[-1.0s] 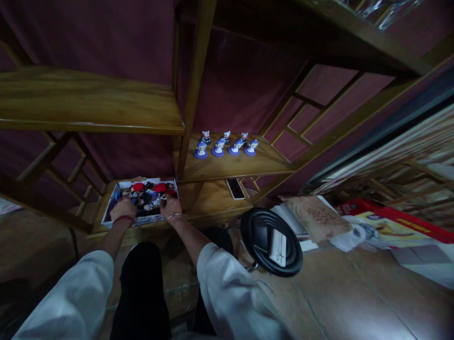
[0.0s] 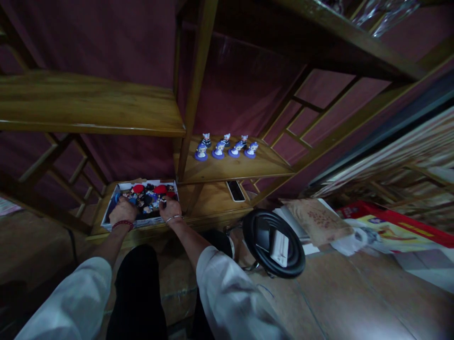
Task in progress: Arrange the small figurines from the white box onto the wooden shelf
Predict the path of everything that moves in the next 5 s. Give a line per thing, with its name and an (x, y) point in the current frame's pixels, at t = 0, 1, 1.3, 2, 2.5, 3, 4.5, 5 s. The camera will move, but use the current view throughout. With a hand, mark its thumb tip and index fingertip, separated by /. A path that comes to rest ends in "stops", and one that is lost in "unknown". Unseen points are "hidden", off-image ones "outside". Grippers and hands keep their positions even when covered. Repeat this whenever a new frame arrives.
left hand: (135, 204)/(127, 202) (130, 202)/(122, 200) (132, 202)/(123, 200) (133, 200)/(125, 198) (142, 203)/(137, 201) (148, 205)/(144, 205) (146, 212)/(145, 212) (146, 213)/(146, 207)

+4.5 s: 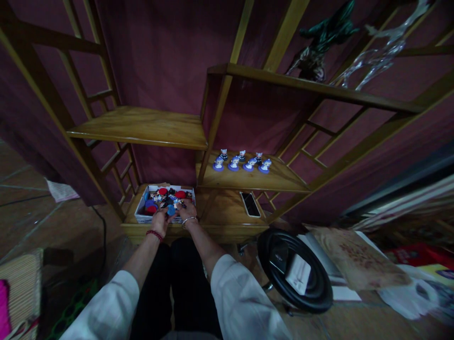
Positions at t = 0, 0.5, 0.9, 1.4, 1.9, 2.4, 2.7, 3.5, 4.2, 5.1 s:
small figurine with light blue base: (171, 208) (173, 208) (173, 209) (175, 207) (177, 210) (175, 214) stops
left hand: (170, 208)/(169, 208) (169, 210)/(170, 204) (170, 210)/(169, 206) (171, 208)/(169, 208) (174, 211)/(173, 211) (169, 215)/(171, 215) (168, 215)/(170, 214) (170, 218)/(172, 219) (170, 217)/(174, 219) (167, 216)/(173, 219)
right hand: (179, 203)/(179, 201) (179, 202)/(182, 202) (180, 203)/(183, 203) (178, 205)/(179, 203) (179, 209)/(179, 203) (175, 213)/(175, 206) (175, 213)/(175, 206) (177, 217)/(176, 209) stops

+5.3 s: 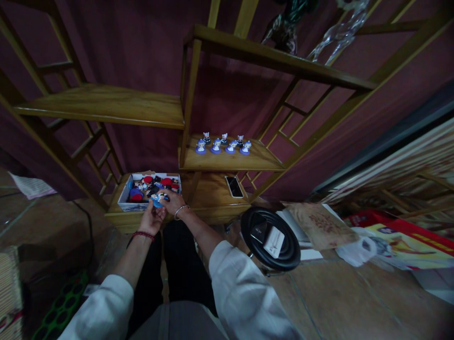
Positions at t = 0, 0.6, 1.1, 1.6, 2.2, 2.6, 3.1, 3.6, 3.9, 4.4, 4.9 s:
small figurine with light blue base: (160, 200) (161, 200) (165, 198) (167, 197) (170, 196) (171, 195) (174, 196) (175, 197) (176, 198) (177, 199) (183, 199)
left hand: (152, 200)/(158, 203) (155, 200)/(160, 202) (158, 199)/(163, 200) (160, 200)/(166, 198) (164, 199)/(168, 198) (165, 199)/(169, 198) (167, 199)/(172, 198) (167, 199)/(172, 199) (169, 199)/(174, 199) (171, 199)/(177, 200) (177, 200)/(182, 201)
right hand: (161, 200)/(157, 193) (163, 201)/(159, 194) (167, 199)/(163, 191) (170, 198)/(166, 189) (174, 196)/(171, 188) (174, 195)/(172, 186) (176, 196)/(175, 188) (178, 199)/(177, 190) (179, 199)/(178, 190) (180, 202)/(179, 194) (184, 201)/(180, 194)

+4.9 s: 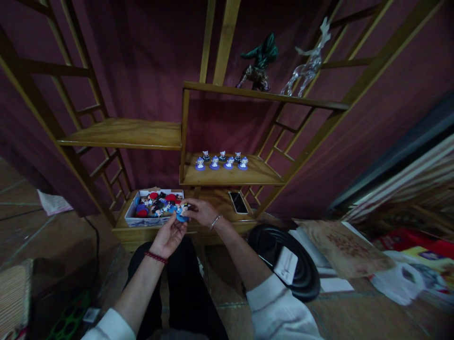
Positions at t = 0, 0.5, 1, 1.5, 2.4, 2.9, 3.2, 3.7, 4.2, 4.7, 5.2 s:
small figurine with light blue base: (182, 212) (191, 214) (195, 213) (198, 213) (204, 210) (208, 207) (214, 204) (226, 205) (229, 206) (233, 199) (243, 198)
left hand: (177, 214)/(181, 215) (184, 215)/(189, 215) (191, 214)/(194, 213) (194, 213)/(198, 212) (202, 217)/(199, 209) (203, 211)/(202, 204) (209, 210)/(209, 203) (221, 209)/(222, 206) (224, 210)/(226, 206) (228, 204)/(229, 199) (240, 201)/(242, 198)
right hand: (183, 214)/(180, 208) (191, 216)/(186, 206) (196, 215)/(192, 206) (199, 213)/(196, 206) (204, 212)/(204, 205) (209, 209)/(207, 202) (215, 207)/(213, 199) (227, 206)/(223, 200) (231, 207)/(226, 200) (235, 203)/(233, 194) (244, 200)/(240, 195)

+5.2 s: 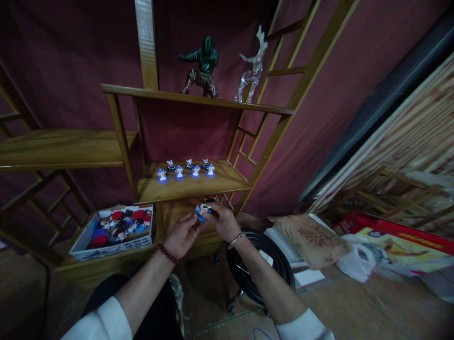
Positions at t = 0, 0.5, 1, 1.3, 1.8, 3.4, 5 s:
small figurine with light blue base: (203, 212) (210, 203) (216, 200) (224, 189) (230, 177) (221, 164) (219, 163)
left hand: (199, 216)/(201, 211) (205, 207)/(207, 203) (213, 204)/(213, 200) (219, 198)/(220, 193) (225, 191)/(230, 180) (230, 192)/(228, 182) (228, 193)/(229, 184)
right hand: (203, 214)/(201, 208) (207, 214)/(208, 196) (214, 208)/(214, 195) (221, 197)/(222, 190) (225, 183)/(226, 177) (219, 168)/(220, 160) (226, 173)/(226, 165)

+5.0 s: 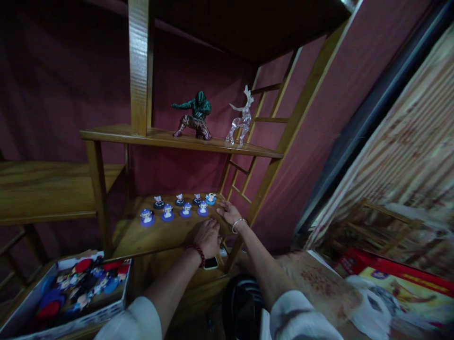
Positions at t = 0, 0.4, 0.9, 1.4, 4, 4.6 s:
left hand: (220, 240)/(221, 227) (220, 244)/(222, 232) (206, 266)/(214, 248) (161, 292)/(171, 279) (57, 299)/(59, 299) (60, 299)/(71, 290)
right hand: (217, 210)/(218, 201) (218, 222)/(215, 217) (211, 246)/(202, 235) (169, 276)/(161, 263) (74, 301)/(71, 304) (76, 298)/(81, 286)

